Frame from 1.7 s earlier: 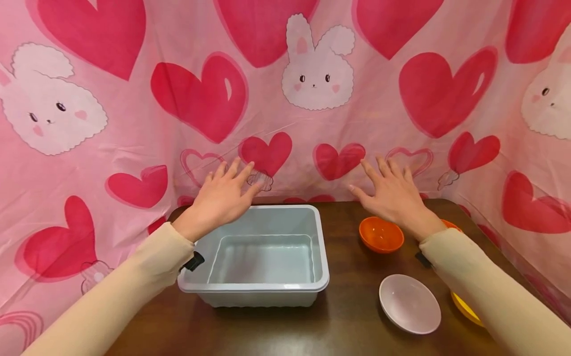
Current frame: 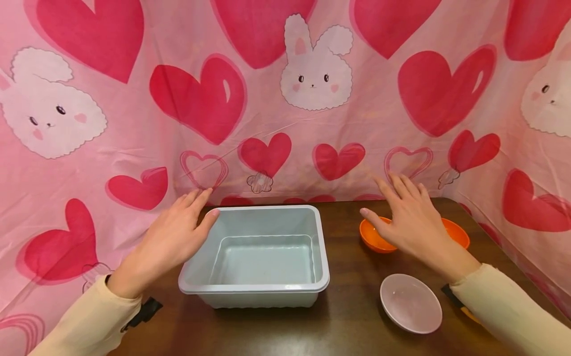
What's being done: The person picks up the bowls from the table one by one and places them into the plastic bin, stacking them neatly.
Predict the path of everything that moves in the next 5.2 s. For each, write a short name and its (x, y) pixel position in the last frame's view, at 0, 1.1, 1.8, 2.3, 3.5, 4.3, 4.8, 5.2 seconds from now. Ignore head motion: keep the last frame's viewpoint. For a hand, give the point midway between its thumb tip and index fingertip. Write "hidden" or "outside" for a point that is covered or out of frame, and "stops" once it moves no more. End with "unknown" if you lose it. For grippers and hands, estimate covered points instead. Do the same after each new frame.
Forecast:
left hand: (212, 203) (186, 244) (185, 260) (188, 264) (189, 269) (189, 271) (192, 268) (194, 269)
right hand: (370, 197) (395, 231) (406, 257) (415, 283) (417, 313) (415, 309) (414, 307) (416, 304)

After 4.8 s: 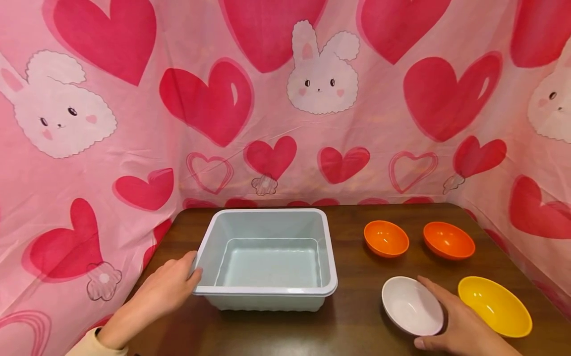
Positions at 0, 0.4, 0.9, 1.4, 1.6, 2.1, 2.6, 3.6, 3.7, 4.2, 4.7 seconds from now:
pale pink bowl: (412, 307) (412, 307) (412, 307) (414, 306) (413, 305) (413, 299) (413, 289) (395, 260) (392, 257) (375, 245) (354, 234)
right hand: (420, 312) (421, 309) (421, 307) (423, 308) (423, 307) (423, 299) (423, 290) (406, 260) (403, 258) (385, 246) (363, 232)

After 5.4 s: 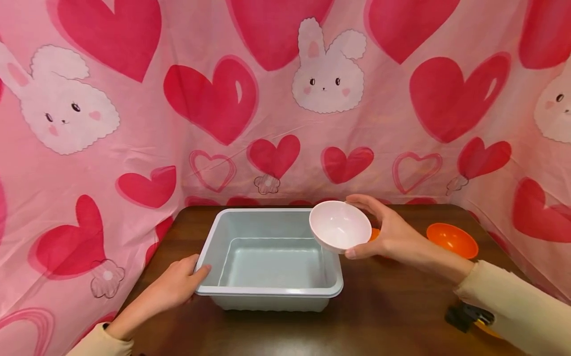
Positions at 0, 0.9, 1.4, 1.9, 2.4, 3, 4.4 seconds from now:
pale pink bowl: (340, 226) (316, 219) (300, 214) (284, 217) (275, 218) (261, 222) (241, 227)
right hand: (347, 224) (322, 216) (306, 213) (288, 214) (278, 217) (263, 219) (243, 226)

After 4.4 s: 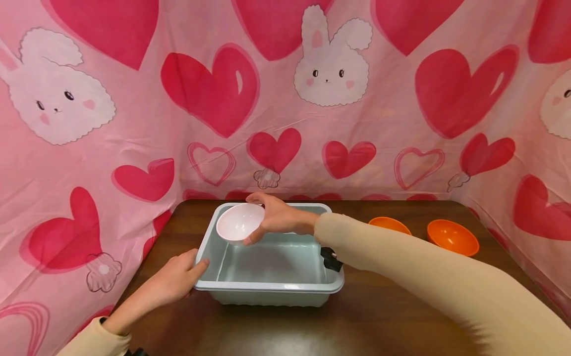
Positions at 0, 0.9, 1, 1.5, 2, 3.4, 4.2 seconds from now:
pale pink bowl: (241, 222) (242, 232) (241, 233) (240, 237) (240, 241) (242, 249) (242, 250)
right hand: (242, 221) (244, 231) (244, 232) (242, 236) (242, 241) (245, 251) (246, 253)

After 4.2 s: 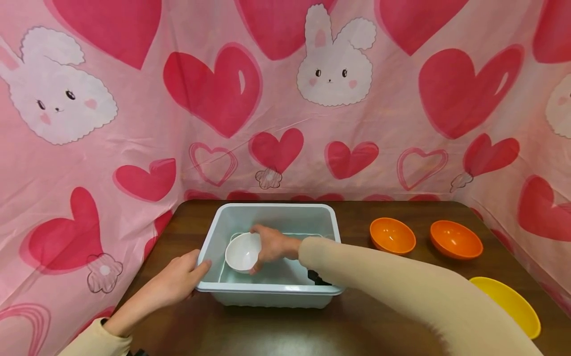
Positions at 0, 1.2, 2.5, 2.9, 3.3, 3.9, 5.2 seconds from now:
right hand: (249, 254) (249, 250) (275, 237) (313, 250) (339, 264) (361, 273) (381, 276)

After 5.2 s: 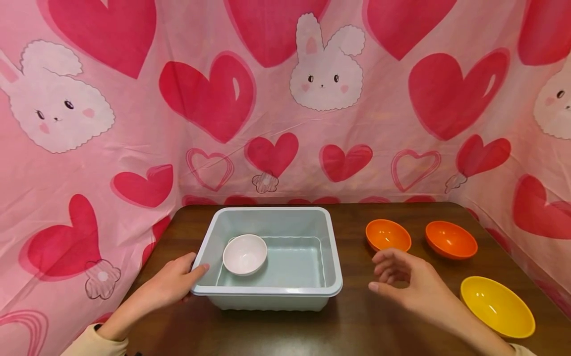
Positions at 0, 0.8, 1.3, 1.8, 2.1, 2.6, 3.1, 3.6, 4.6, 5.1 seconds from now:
right hand: (374, 276) (397, 244) (399, 240) (398, 238) (398, 239) (397, 239) stops

